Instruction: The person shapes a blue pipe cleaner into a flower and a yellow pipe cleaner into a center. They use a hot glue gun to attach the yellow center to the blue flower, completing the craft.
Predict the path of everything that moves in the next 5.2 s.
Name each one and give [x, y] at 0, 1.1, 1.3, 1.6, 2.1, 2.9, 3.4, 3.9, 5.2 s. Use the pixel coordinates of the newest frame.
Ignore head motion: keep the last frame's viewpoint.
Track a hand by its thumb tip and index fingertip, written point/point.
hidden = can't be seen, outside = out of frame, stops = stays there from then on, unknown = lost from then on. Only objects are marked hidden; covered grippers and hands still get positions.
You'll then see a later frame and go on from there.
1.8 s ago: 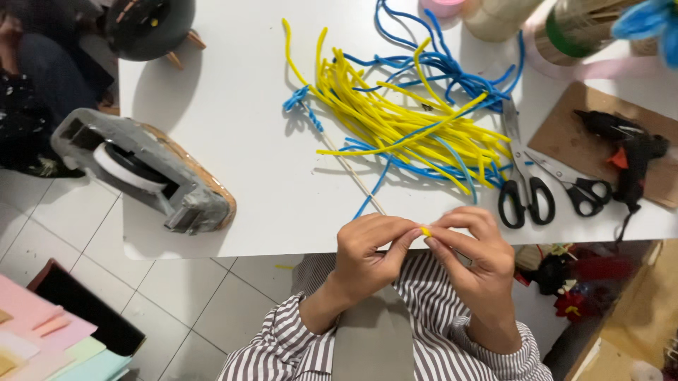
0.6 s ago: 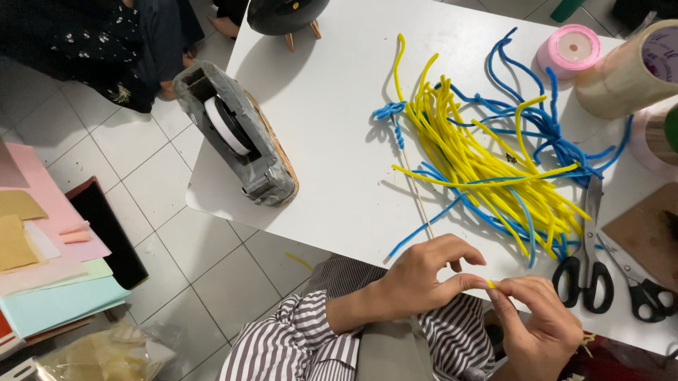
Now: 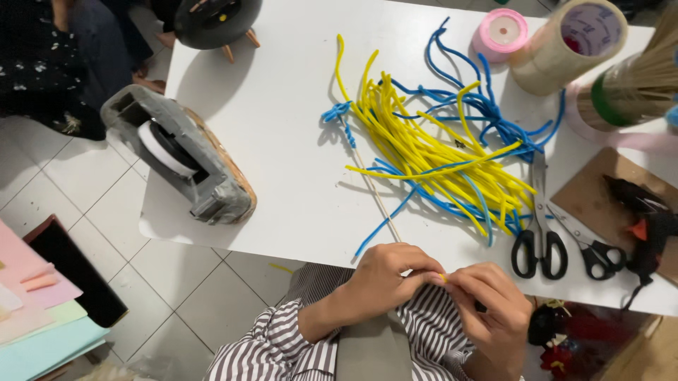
small coiled yellow pipe cleaner: [443, 277] [446, 280] [452, 281] [450, 284] [466, 274] [483, 268] [469, 270] [460, 271] [459, 258]
left hand: [444, 277]/[441, 273] [434, 270]/[436, 280] [446, 274]/[444, 281] [445, 278]/[443, 284] [464, 269]/[459, 277] [483, 269]/[479, 269] [471, 274]/[473, 268] [462, 277]/[456, 267] [461, 266]/[457, 258]
right hand: [447, 281]/[450, 281] [453, 285]/[456, 281] [460, 286]/[463, 284] [457, 290]/[461, 286] [475, 276]/[477, 281] [491, 264]/[493, 272] [477, 271]/[476, 271] [465, 285]/[471, 279] [472, 260]/[469, 259]

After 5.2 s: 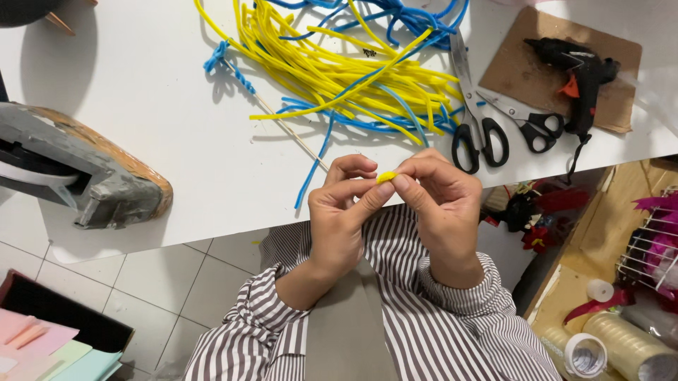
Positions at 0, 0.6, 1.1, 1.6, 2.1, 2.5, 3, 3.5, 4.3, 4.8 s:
small coiled yellow pipe cleaner: [386, 177] [392, 189] [386, 191] [386, 192] [384, 194] [394, 195] [395, 202] [400, 213] [409, 216] [408, 211]
left hand: [390, 185]/[386, 177] [393, 199]/[392, 190] [389, 196]/[387, 198] [387, 190]/[384, 195] [384, 190]/[382, 197] [396, 202]/[389, 201] [399, 209]/[396, 204] [402, 215]/[399, 212] [404, 212]/[400, 213] [405, 212]/[412, 201]
right hand: [397, 174]/[395, 174] [394, 193]/[400, 186] [391, 192]/[397, 192] [396, 192]/[398, 198] [397, 189]/[395, 202] [398, 196]/[405, 195] [400, 203]/[399, 196] [401, 217]/[411, 215] [405, 219]/[413, 209] [400, 219]/[413, 209]

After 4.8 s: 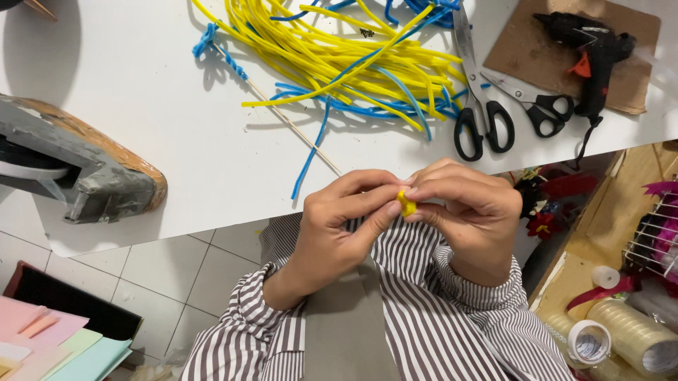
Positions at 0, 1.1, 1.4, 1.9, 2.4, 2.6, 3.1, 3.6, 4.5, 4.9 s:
small coiled yellow pipe cleaner: [407, 202] [407, 197] [404, 199] [395, 187] [403, 208] [406, 208] [401, 209] [391, 203] [392, 203] [393, 197]
left hand: [404, 204]/[411, 192] [396, 203]/[397, 202] [396, 207]/[394, 206] [386, 192]/[390, 194] [398, 216]/[397, 216] [398, 220]/[396, 216] [397, 212]/[395, 209] [397, 216]/[393, 208] [389, 210]/[389, 215] [386, 200]/[393, 209]
right hand: [398, 211]/[412, 200] [415, 195]/[420, 198] [406, 195]/[413, 203] [401, 187]/[405, 190] [405, 209]/[402, 202] [418, 214]/[405, 203] [398, 221]/[402, 206] [391, 216]/[398, 204] [398, 197]/[400, 209] [400, 186]/[398, 194]

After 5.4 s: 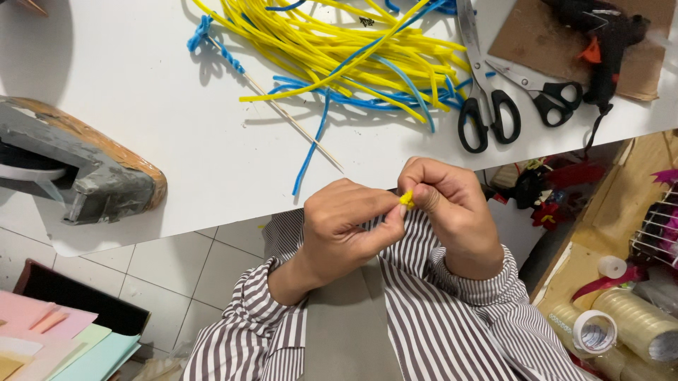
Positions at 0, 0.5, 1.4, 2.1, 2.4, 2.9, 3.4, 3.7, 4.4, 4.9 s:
small coiled yellow pipe cleaner: [407, 198] [398, 191] [392, 194] [398, 202] [393, 203] [382, 196] hidden hidden hidden [352, 168]
left hand: [404, 206]/[409, 213] [398, 204]/[396, 191] [406, 225]/[388, 167] [403, 208]/[404, 182] [403, 203]/[401, 183] [391, 210]/[382, 176] [351, 180]/[366, 177] [356, 177]/[356, 161] [342, 171]/[351, 164] [344, 168]/[345, 157]
right hand: [414, 180]/[407, 201] [404, 190]/[406, 189] [396, 192]/[404, 197] [408, 192]/[411, 202] [395, 209]/[394, 194] [386, 196]/[386, 199] [370, 185]/[366, 194] [362, 172]/[362, 184] [355, 170]/[357, 182] [356, 173]/[351, 178]

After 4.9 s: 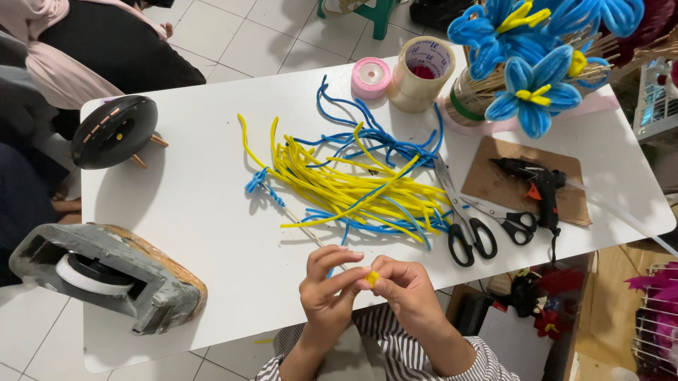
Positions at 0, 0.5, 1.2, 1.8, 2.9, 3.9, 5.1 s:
small coiled yellow pipe cleaner: [372, 278] [368, 268] [354, 279] [368, 283] [376, 283] [383, 295] [372, 297]
left hand: [367, 279]/[368, 271] [349, 284]/[338, 259] [362, 290]/[355, 264] [362, 279]/[366, 276] [379, 298]/[369, 282] [378, 299]/[385, 293] [374, 304]/[370, 297]
right hand: [374, 283]/[369, 286] [366, 270]/[363, 276] [365, 278]/[362, 276] [373, 274]/[372, 285] [385, 277]/[384, 285] [383, 292]/[382, 299] [376, 299]/[369, 302]

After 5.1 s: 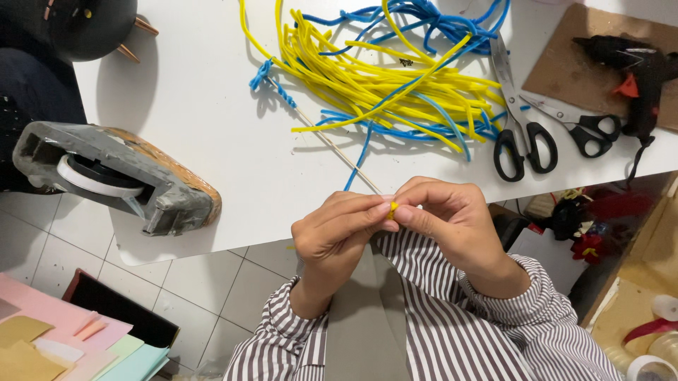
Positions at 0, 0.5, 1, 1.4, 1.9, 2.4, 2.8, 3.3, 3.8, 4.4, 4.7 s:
left hand: [393, 217]/[389, 209] [395, 218]/[390, 207] [389, 205]/[388, 201] [384, 204]/[380, 190] [387, 212]/[368, 190] [389, 210]/[360, 206] [383, 208]/[352, 219] [397, 211]/[375, 214] [389, 213]/[387, 214] [384, 209]/[385, 212] [404, 207]/[396, 212]
right hand: [397, 212]/[389, 215] [402, 216]/[394, 213] [401, 203]/[392, 207] [397, 203]/[394, 202] [395, 210]/[393, 197] [393, 204]/[396, 198] [391, 205]/[394, 198] [406, 199]/[405, 200] [400, 205]/[401, 210] [403, 207]/[397, 201] [405, 200]/[409, 203]

